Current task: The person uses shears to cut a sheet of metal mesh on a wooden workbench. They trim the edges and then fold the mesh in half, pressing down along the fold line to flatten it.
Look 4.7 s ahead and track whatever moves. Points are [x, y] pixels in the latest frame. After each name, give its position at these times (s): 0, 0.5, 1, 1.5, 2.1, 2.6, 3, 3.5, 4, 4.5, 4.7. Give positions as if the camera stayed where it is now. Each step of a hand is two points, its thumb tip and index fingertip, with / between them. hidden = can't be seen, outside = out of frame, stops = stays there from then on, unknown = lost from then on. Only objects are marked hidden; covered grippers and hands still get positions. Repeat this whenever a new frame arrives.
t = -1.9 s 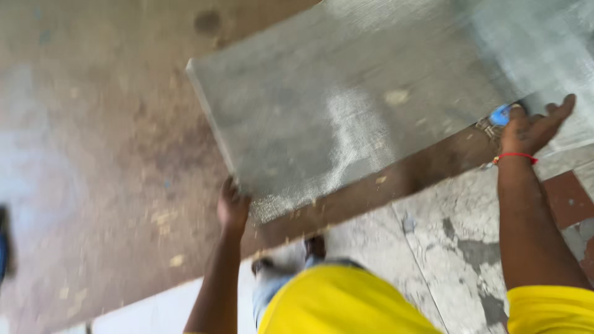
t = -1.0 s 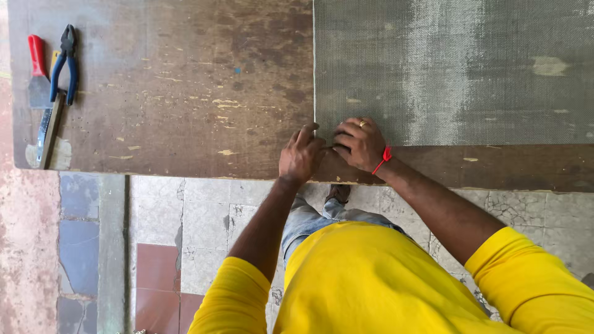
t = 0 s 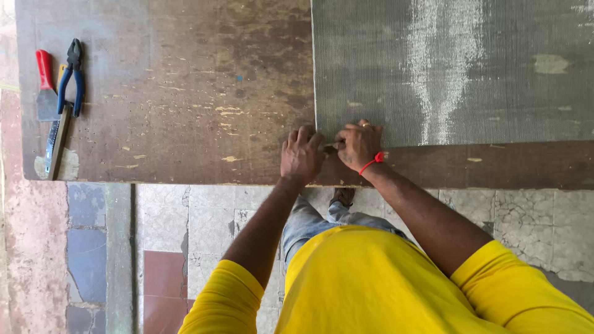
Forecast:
metal mesh sheet: [492, 60] [492, 62] [494, 59] [502, 48] [501, 41] [503, 38] [505, 41] [514, 39] stops
right hand: [340, 146]/[339, 145] [339, 146]/[338, 143] [336, 148]/[339, 146] [347, 141]/[346, 139] [358, 148]/[359, 142] [371, 144]/[373, 138] [376, 142]/[378, 140] [390, 143]/[391, 138] [403, 140]/[402, 139] [413, 140]/[411, 138] [415, 138]/[412, 135]

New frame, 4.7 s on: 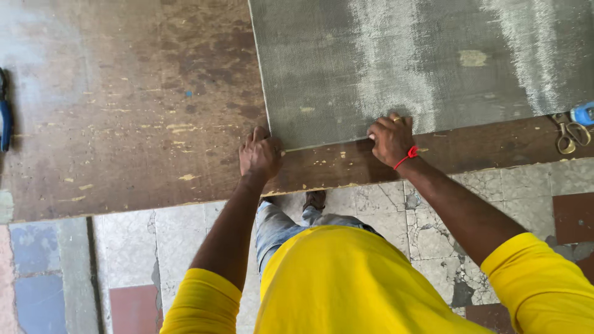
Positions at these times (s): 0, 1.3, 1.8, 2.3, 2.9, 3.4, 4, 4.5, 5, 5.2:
metal mesh sheet: [448, 48] [395, 69] [394, 63] [396, 57] [391, 61] [394, 60] [390, 57] [388, 59] stops
left hand: [280, 153]/[280, 150] [296, 163]/[295, 158] [295, 164]/[293, 158] [295, 162]/[294, 157] [294, 162]/[293, 158] [295, 163]/[291, 157] [292, 163]/[289, 157] stops
right hand: [374, 138]/[371, 136] [324, 166]/[323, 158] [331, 156]/[330, 154] [344, 151]/[343, 151] [354, 153]/[354, 151] [368, 155]/[368, 149] [378, 147]/[378, 146] [386, 142]/[387, 142] [397, 137]/[395, 137] [402, 141]/[401, 137]

